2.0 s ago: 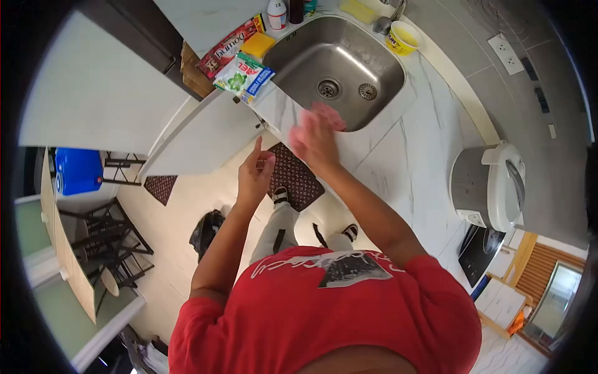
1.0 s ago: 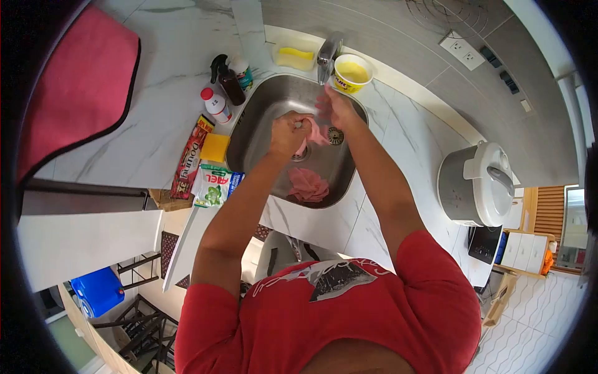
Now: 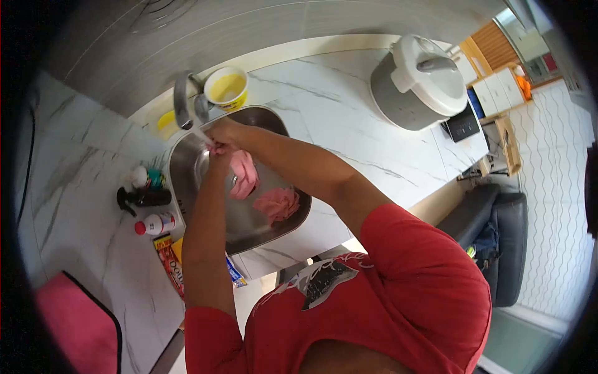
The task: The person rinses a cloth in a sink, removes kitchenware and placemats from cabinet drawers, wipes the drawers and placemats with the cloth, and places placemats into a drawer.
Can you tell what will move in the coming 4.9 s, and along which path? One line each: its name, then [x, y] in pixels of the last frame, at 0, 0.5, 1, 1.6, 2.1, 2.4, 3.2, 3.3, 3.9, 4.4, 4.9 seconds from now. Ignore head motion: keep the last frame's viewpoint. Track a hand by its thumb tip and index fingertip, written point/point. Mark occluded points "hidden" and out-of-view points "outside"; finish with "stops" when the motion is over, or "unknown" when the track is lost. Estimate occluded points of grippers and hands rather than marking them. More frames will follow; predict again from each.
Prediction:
pink cloth: [241, 172] [229, 161] [215, 162] [232, 172] [223, 170] [231, 180] [228, 167] [232, 169] [234, 169] stops
left hand: [227, 145]/[226, 140] [217, 145]/[219, 134] [198, 159]/[204, 146] [222, 157]/[227, 157] [205, 163]/[212, 158] [231, 169]/[239, 167] [213, 162]/[225, 155] [218, 164]/[229, 159] [224, 158]/[234, 156] [232, 154]/[241, 149] [229, 154]/[239, 152]
right hand: [200, 132]/[204, 141] [212, 136]/[208, 132] [215, 156]/[212, 157] [224, 145]/[222, 147] [225, 161]/[221, 158] [218, 183]/[222, 183] [223, 148]/[220, 152] [228, 154]/[227, 155] [224, 162]/[233, 162] [232, 150]/[233, 156] [228, 161]/[230, 165]

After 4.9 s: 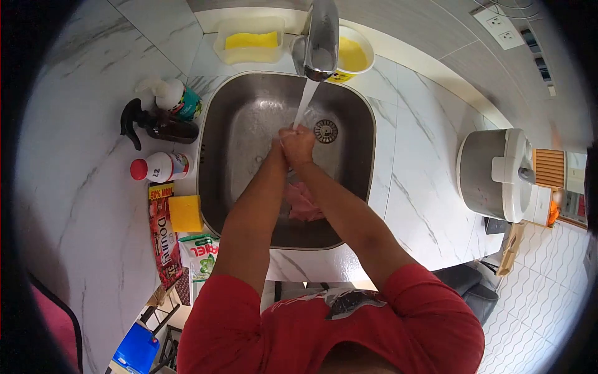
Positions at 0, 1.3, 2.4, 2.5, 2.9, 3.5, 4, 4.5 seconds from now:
pink cloth: [292, 142] [302, 142] [293, 171] [290, 175] [275, 186] [262, 214] [281, 264] [288, 266]
pink cloth: [304, 201] [304, 201] [304, 201] [304, 201] [304, 201] [305, 210] [291, 122] [278, 130]
left hand: [288, 121]/[301, 125] [301, 144]/[299, 124] [297, 151]/[307, 131] [292, 153]/[302, 134] [266, 168]/[269, 157] [265, 186]/[257, 169] [324, 274]/[326, 240] [272, 114]/[287, 112]
right hand: [285, 129]/[285, 135] [312, 131]/[306, 136] [290, 195]/[282, 188] [289, 195]/[279, 196] [276, 202]/[279, 198] [295, 229]/[296, 222] [298, 117]/[296, 116] [295, 130]/[292, 128]

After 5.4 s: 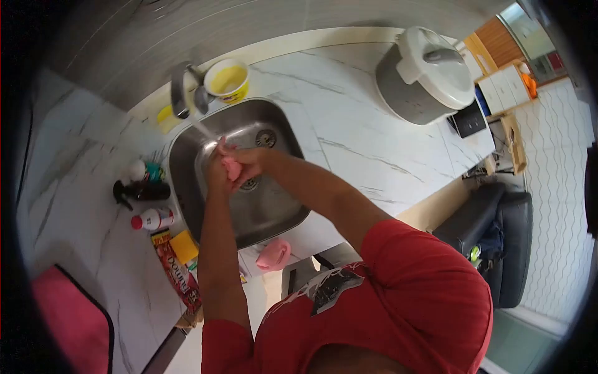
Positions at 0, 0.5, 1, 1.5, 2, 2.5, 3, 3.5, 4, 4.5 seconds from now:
pink cloth: [274, 254] [274, 254] [274, 254] [274, 254] [274, 254] [271, 251] [379, 147] [373, 161] [418, 196] [444, 218]
pink cloth: [231, 166] [243, 191] [235, 192] [248, 167] [318, 102] stops
chrome faucet handle: [201, 99] [201, 99] [201, 99] [201, 99] [203, 103] [236, 106] hidden hidden hidden hidden
left hand: [222, 146]/[228, 141] [228, 168]/[229, 151] [216, 177]/[213, 165] [203, 134]/[210, 136] [211, 116]/[209, 127] [285, 253]/[275, 236] [384, 163]/[381, 136] [378, 164]/[375, 148] [444, 200]/[451, 183] [446, 213]/[447, 198]
right hand: [220, 149]/[216, 169] [232, 201]/[233, 199] [231, 203]/[238, 197] [246, 184]/[254, 165] [358, 147]/[364, 127] [457, 195]/[458, 186] [454, 185]/[453, 180] [456, 186]/[457, 178] [462, 179]/[467, 170] [467, 194]/[471, 187]

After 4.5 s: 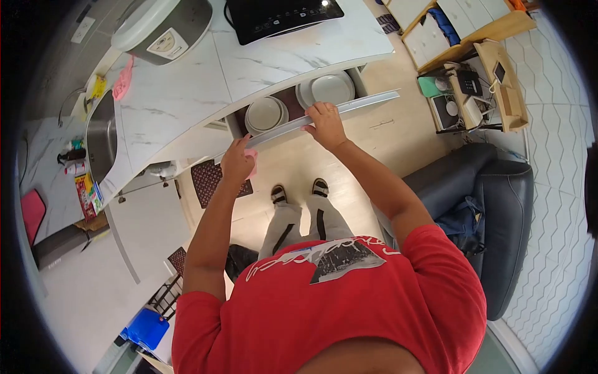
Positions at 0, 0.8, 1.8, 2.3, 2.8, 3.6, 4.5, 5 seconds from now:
pink cloth: [249, 163] [266, 204] [311, 216] [367, 202] [394, 160] [339, 172] [340, 192] [371, 176]
large white dish drawer with red liner: [301, 110] [299, 132] [306, 132] stops
left hand: [246, 155]/[247, 134] [262, 193]/[261, 182] [294, 223]/[301, 206] [314, 189]/[315, 168] [234, 191]/[227, 179] [230, 195]/[232, 186] [270, 195]/[269, 182] [266, 207]/[273, 195]
right hand: [306, 128]/[308, 113] [325, 170]/[327, 161] [317, 227]/[325, 224] [387, 181]/[384, 180] [404, 148]/[406, 146] [329, 173]/[330, 171] [341, 179]/[344, 161] [370, 171]/[375, 164]

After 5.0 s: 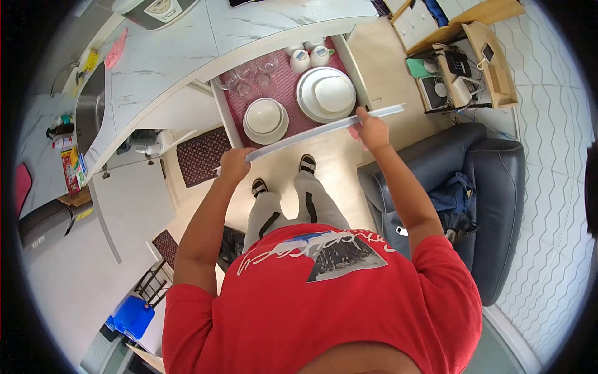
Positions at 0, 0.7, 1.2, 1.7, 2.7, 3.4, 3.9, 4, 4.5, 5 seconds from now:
pink cloth: [357, 131] [370, 162] [373, 160] [388, 152] [386, 162] hidden hidden hidden [401, 137] outside
large white dish drawer with red liner: [292, 98] [291, 115] [292, 115] [294, 110] stops
left hand: [247, 163]/[255, 151] [260, 172]/[243, 159] [245, 182]/[241, 187] [236, 189]/[236, 195] [232, 191]/[232, 193] [231, 186]/[232, 186] [236, 177]/[237, 181] [237, 176]/[239, 181] [236, 179]/[231, 180] [218, 115]/[218, 114]
right hand: [355, 125]/[360, 118] [382, 140]/[394, 138] [388, 143]/[395, 136] [402, 134]/[407, 129] [401, 146]/[396, 141] [356, 160]/[349, 157] [369, 141]/[360, 140] [370, 139]/[362, 139] [413, 115]/[403, 117] outside

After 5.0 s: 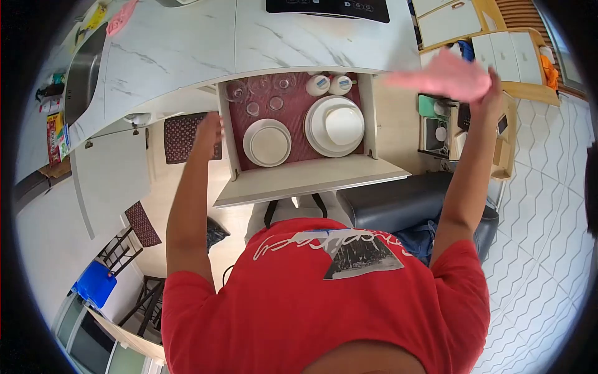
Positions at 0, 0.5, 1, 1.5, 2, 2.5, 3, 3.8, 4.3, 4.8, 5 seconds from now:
pink cloth: [448, 78] [380, 17] stops
large white dish drawer with red liner: [299, 131] [299, 131] [294, 130] [295, 128] [300, 190] stops
shallow white cutlery drawer: hidden hidden hidden hidden hidden [277, 78] [299, 96] [300, 131] stops
gray basket with cutlery and rice paddle: hidden hidden hidden hidden hidden hidden hidden [233, 102] [232, 103] [228, 120] [227, 131]
gray basket with scissors and ladles: hidden hidden hidden hidden hidden hidden hidden [335, 92] [334, 90] [347, 124] [361, 131]
left hand: [218, 124]/[218, 121] [197, 116]/[198, 115] [222, 183]/[221, 191] [224, 185]/[224, 190] [224, 180]/[214, 178] [195, 81]/[203, 78] [203, 113]/[207, 116] [218, 175]/[214, 168] [252, 120]/[254, 127] [242, 157]/[241, 156] [238, 174]/[238, 172]
right hand: [489, 72]/[480, 65] [390, 119]/[393, 120] [366, 150]/[373, 151] [367, 149]/[373, 150] [341, 128]/[357, 125] [364, 56]/[348, 47] [372, 116]/[363, 115] [389, 152]/[400, 142] [348, 105]/[342, 109] [374, 157]/[367, 160] [386, 174]/[377, 176]

